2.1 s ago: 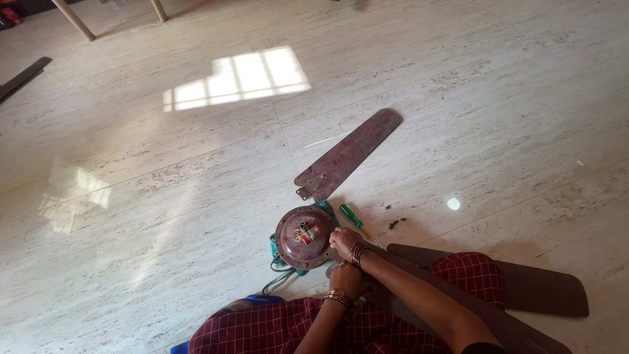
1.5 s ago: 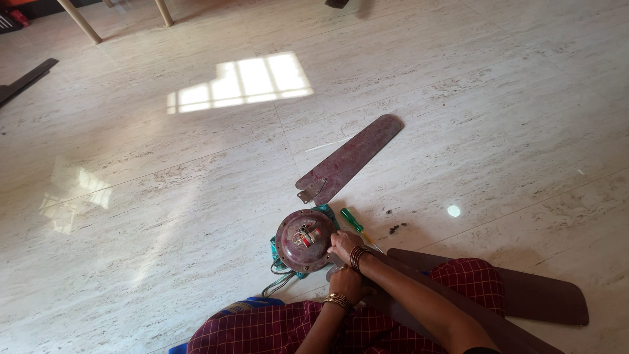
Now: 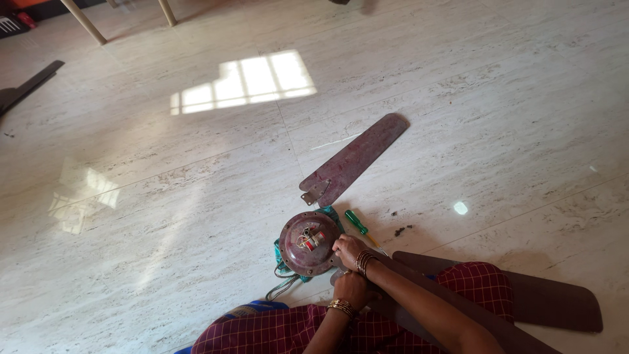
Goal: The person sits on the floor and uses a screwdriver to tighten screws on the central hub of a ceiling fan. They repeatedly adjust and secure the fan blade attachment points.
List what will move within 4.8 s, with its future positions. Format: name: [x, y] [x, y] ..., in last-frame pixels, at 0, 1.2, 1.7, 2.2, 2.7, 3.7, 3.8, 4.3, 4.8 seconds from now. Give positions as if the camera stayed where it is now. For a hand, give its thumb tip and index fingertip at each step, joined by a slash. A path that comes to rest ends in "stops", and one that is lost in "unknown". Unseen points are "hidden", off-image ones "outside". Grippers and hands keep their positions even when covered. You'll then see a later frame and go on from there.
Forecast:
maroon fan blade: [462, 312] [464, 326] [458, 319] [459, 319] [459, 315] [458, 314] [458, 315] [461, 320] [461, 328]

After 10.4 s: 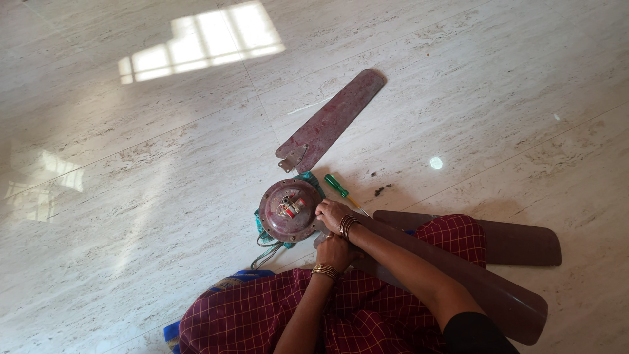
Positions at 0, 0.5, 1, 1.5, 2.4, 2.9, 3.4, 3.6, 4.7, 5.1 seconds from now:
green-handled screwdriver: [341, 190] [341, 190] [341, 190] [337, 187] [340, 166] [329, 200] [330, 206] [328, 209] [326, 204] [325, 204]
left hand: [363, 256]/[343, 248] [362, 258]/[343, 251] [362, 256]/[343, 248] [367, 261]/[350, 229] [369, 261]/[352, 229] [371, 259]/[353, 228] [373, 260]/[356, 229] [368, 259]/[352, 230] stops
right hand: [318, 217]/[320, 215] [319, 217]/[317, 212] [318, 218]/[318, 211] [340, 190]/[342, 184] [341, 171]/[347, 160] [332, 201]/[335, 187] [335, 206]/[333, 189] [332, 208]/[329, 186] [319, 204]/[324, 172] [319, 206]/[321, 175]

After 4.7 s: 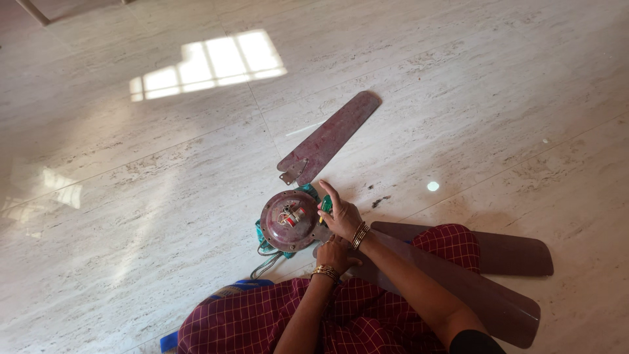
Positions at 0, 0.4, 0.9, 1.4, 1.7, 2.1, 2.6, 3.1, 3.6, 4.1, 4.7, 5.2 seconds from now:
green-handled screwdriver: [325, 209] [324, 209] [324, 215] [319, 210] [321, 213] [323, 209] [320, 212] [336, 206] [347, 194] [364, 193] [354, 200] [351, 266]
left hand: [360, 264]/[346, 238] [358, 266]/[345, 240] [361, 269]/[347, 239] [362, 264]/[346, 239] [363, 264]/[350, 239] [362, 264]/[350, 236] [363, 263]/[349, 240] [363, 266]/[348, 240] [357, 259]/[345, 231] [342, 235]/[334, 232] [328, 238]/[326, 235] [321, 254]/[318, 244]
right hand: [319, 212]/[324, 180] [319, 213]/[321, 183] [317, 212]/[320, 198] [317, 210]/[315, 199] [314, 209]/[312, 194] [320, 207]/[318, 191] [320, 211]/[313, 197] [334, 203]/[333, 189] [346, 186]/[348, 172] [372, 181]/[379, 166] [360, 188]/[363, 176] [322, 263]/[320, 255]

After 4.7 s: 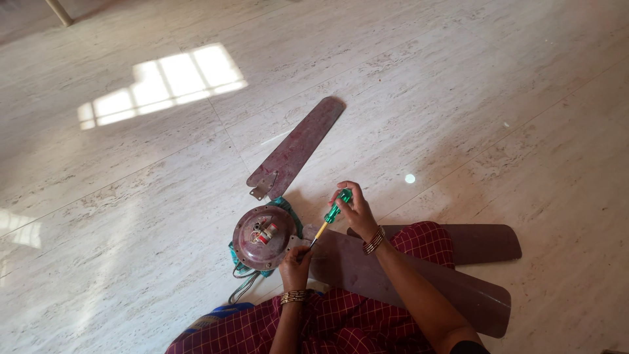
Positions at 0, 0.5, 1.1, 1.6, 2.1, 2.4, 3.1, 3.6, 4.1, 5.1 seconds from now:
green-handled screwdriver: [332, 213] [335, 280] [336, 278] [344, 257] [339, 245] [341, 243] [339, 239] [342, 244] [338, 249] [339, 248]
maroon fan blade: [405, 275] [409, 284] [409, 284] [409, 284] [409, 284] [409, 284] [411, 285] [410, 289] [419, 304] [415, 295]
left hand: [310, 252]/[307, 249] [304, 269]/[300, 258] [305, 273]/[302, 263] [302, 279]/[299, 275] [313, 279]/[316, 278] [317, 277]/[321, 277] [316, 276]/[315, 278] [324, 270]/[323, 279] [326, 274]/[323, 284] [325, 273]/[322, 284]
right hand: [338, 201]/[339, 188] [305, 280]/[302, 273] [310, 277]/[311, 270] [324, 255]/[322, 249] [317, 249]/[317, 245] [312, 241]/[313, 239] [315, 244]/[313, 241] [314, 247]/[316, 242] [313, 253]/[315, 250] [312, 253]/[313, 247]

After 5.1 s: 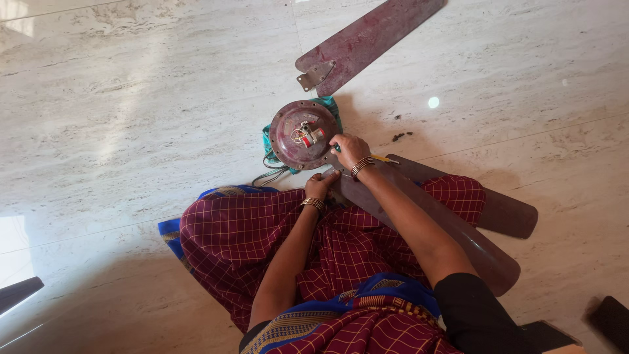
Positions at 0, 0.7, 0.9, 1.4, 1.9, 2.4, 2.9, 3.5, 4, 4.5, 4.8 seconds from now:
green-handled screwdriver: [361, 154] [363, 157] [362, 158] [360, 170] [356, 168] [366, 158] [369, 159] [371, 153] [388, 170] [384, 170] [375, 171]
maroon fan blade: [426, 217] [424, 219] [427, 223] [437, 238] [432, 237] [434, 221] [429, 219] [429, 217] [429, 210] stops
left hand: [338, 173]/[331, 182] [338, 174]/[331, 183] [338, 176]/[329, 184] [337, 182]/[329, 166] [333, 182]/[323, 168] [344, 174]/[334, 160] stops
right hand: [332, 151]/[335, 145] [332, 153]/[337, 147] [332, 155]/[338, 152] [333, 164]/[331, 161] [323, 161]/[327, 159] [338, 151]/[333, 147] [338, 153]/[340, 146] [341, 140]/[345, 126] [371, 163]/[379, 157] [386, 170]/[391, 165] [367, 171]/[370, 160]

